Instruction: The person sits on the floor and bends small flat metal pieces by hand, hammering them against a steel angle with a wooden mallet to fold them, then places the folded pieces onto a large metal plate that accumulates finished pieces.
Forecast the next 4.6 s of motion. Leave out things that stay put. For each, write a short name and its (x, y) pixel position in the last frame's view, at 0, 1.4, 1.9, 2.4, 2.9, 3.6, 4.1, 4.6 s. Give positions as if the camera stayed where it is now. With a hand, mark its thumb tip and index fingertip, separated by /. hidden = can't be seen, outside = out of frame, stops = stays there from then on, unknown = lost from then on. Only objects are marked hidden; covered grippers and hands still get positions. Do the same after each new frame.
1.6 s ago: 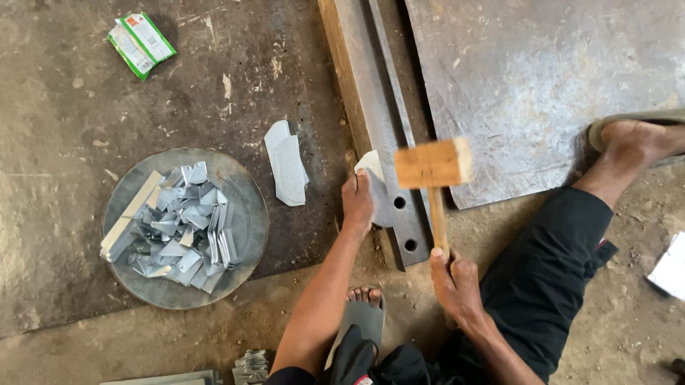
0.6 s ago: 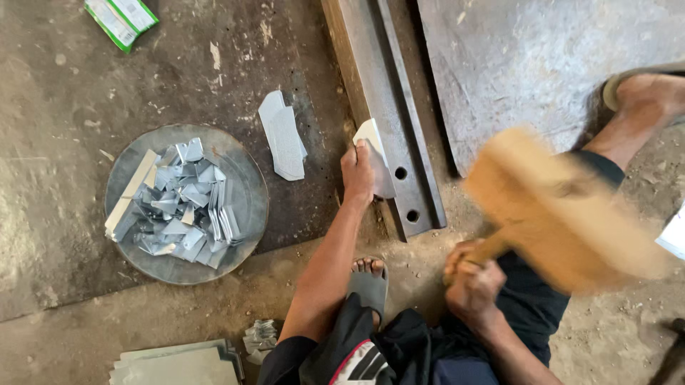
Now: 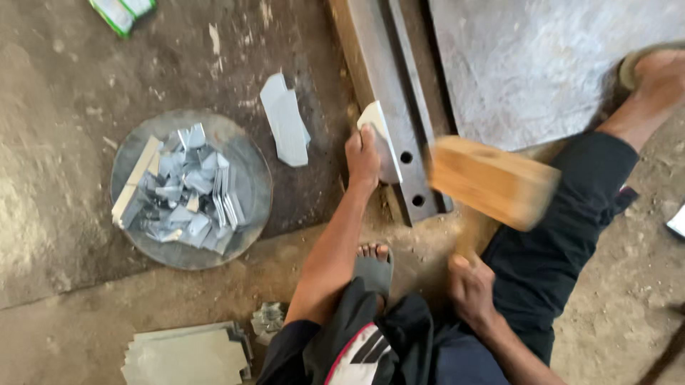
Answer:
wooden mallet: (492, 184) (441, 136) (503, 148) (517, 134) (485, 134) (523, 128) (428, 120) (589, 74)
stack of small metal pieces: (381, 141) (381, 140) (381, 126) (383, 125) (383, 128) (389, 139) stops
left hand: (365, 122)/(372, 140) (368, 122)/(367, 127) (365, 111)/(361, 92) (369, 112)/(362, 91) (372, 116)/(367, 96) (375, 127)/(369, 104) stops
right hand: (454, 256)/(452, 271) (451, 214)/(453, 239) (474, 224)/(462, 236) (483, 218)/(469, 237) (484, 221)/(474, 245) (479, 216)/(471, 233) (482, 188)/(466, 205) (486, 176)/(472, 201)

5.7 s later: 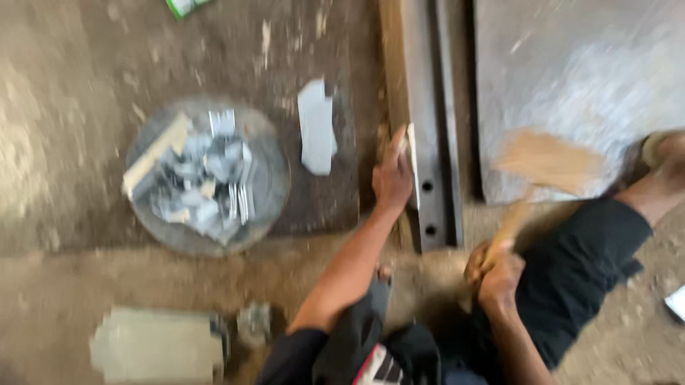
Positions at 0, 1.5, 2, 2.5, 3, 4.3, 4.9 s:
wooden mallet: (548, 163) (508, 195) (506, 195) (470, 154) (510, 161) (527, 198) (527, 198)
stack of small metal pieces: (412, 164) (403, 163) (400, 180) (398, 178) (397, 177) (389, 239) (363, 261)
left hand: (403, 151)/(400, 127) (407, 191)/(407, 192) (400, 155)/(400, 157) (385, 145)/(398, 152) (387, 144)/(397, 154) (388, 208)/(402, 210) (361, 240)/(375, 234)
right hand: (494, 248)/(474, 261) (480, 255)/(464, 276) (476, 257)/(464, 278) (461, 244)/(449, 261) (462, 248)/(455, 271) (409, 245)/(423, 220) (384, 239)/(388, 224)

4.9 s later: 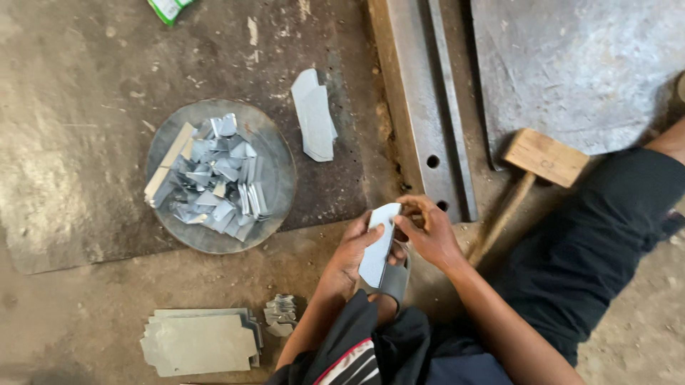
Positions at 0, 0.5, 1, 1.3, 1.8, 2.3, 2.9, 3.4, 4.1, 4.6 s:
stack of small metal pieces: (379, 244) (336, 221) (367, 218) (392, 230) (383, 227) (393, 227) (378, 226) (372, 225) (377, 231) (340, 212)
left hand: (375, 223)/(389, 215) (333, 203)/(327, 192) (358, 203)/(358, 215) (336, 200)/(336, 213) (382, 217)/(377, 216) (329, 195)/(327, 211) (373, 207)/(371, 218) (366, 204)/(365, 220) (316, 188)/(315, 188) (335, 134)/(311, 112)
right hand: (398, 219)/(401, 204) (398, 237)/(397, 234) (384, 234)/(386, 226) (393, 227)/(395, 227) (387, 234)/(385, 225) (395, 227)/(395, 227) (387, 241)/(389, 239) (378, 254)/(386, 252) (381, 251)/(385, 245) (365, 254)/(374, 252)

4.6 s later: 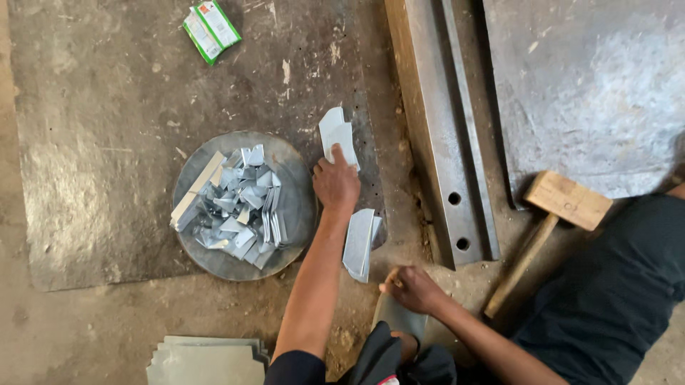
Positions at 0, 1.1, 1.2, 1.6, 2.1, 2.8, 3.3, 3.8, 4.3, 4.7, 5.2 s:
wooden mallet: (567, 201) (567, 201) (567, 201) (567, 201) (567, 201) (567, 201) (566, 201) (565, 195) (681, 149) (677, 159) (474, 197)
stack of small metal pieces: (339, 142) (435, 228) (439, 222) (442, 220) (440, 215) (442, 224) (416, 198) (429, 185) (431, 183) (430, 183) (427, 178)
left hand: (354, 167)/(333, 145) (434, 214)/(429, 186) (434, 203)/(430, 183) (430, 200)/(426, 191) (416, 194)/(419, 185) (422, 204)/(433, 212) (402, 178)/(405, 196) (414, 168)/(420, 186) (419, 165)/(424, 184) stops
right hand: (380, 287)/(389, 286) (450, 254)/(448, 255) (458, 247)/(454, 241) (471, 256)/(474, 234) (466, 239)/(469, 218) (462, 263)/(459, 271) (512, 245)/(534, 241) (532, 255)/(526, 275) (545, 277)/(520, 268) (523, 259)/(511, 270) (502, 288)/(496, 304)

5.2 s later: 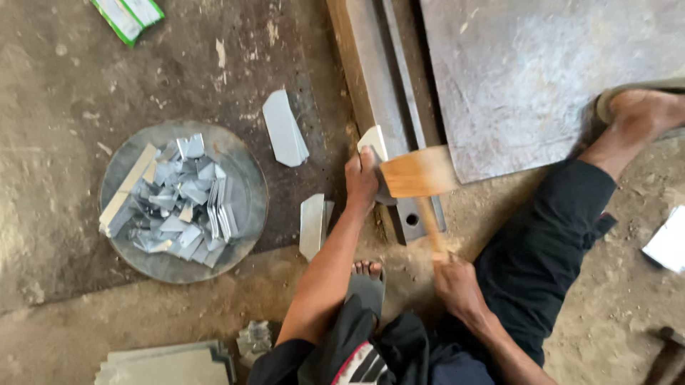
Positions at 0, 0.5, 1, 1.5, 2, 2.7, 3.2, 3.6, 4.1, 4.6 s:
wooden mallet: (420, 173) (496, 212) (472, 142) (570, 131) (444, 138) (509, 154) (450, 169) (547, 154) (464, 132) (496, 111)
left hand: (365, 147)/(376, 162) (365, 147)/(371, 166) (369, 147)/(377, 158) (369, 145)/(377, 162) (367, 146)/(369, 146) (366, 132)/(362, 116) (367, 133)/(362, 117) (371, 141)/(365, 120) (373, 148)/(367, 126) (376, 149)/(370, 129)
right hand: (451, 257)/(447, 273) (443, 281)/(446, 289) (456, 243)/(451, 263) (459, 216)/(449, 228) (445, 219)/(446, 246) (474, 247)/(465, 255) (461, 253)/(453, 268) (490, 244)/(470, 260) (478, 212)/(460, 228) (467, 196)/(453, 216)

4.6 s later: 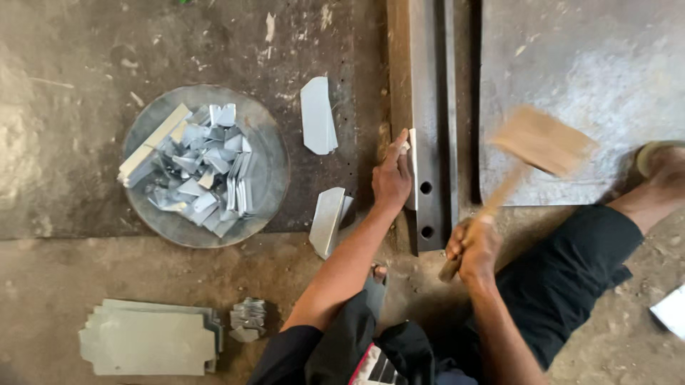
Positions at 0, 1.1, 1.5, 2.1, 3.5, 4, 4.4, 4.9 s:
wooden mallet: (542, 142) (555, 180) (474, 190) (483, 200) (478, 161) (527, 170) (441, 174) (459, 211)
stack of small metal pieces: (411, 168) (411, 166) (409, 165) (408, 166) (394, 173) stops
left hand: (402, 154)/(400, 132) (403, 154)/(396, 134) (404, 151)/(397, 135) (403, 147)/(396, 131) (386, 151)/(394, 159) stops
right hand: (484, 219)/(465, 236) (478, 259)/(463, 275) (463, 271)/(453, 293) (472, 275)/(460, 294) (458, 256)/(447, 269) (461, 249)/(452, 273) (449, 271)/(449, 286) (452, 287)/(449, 307)

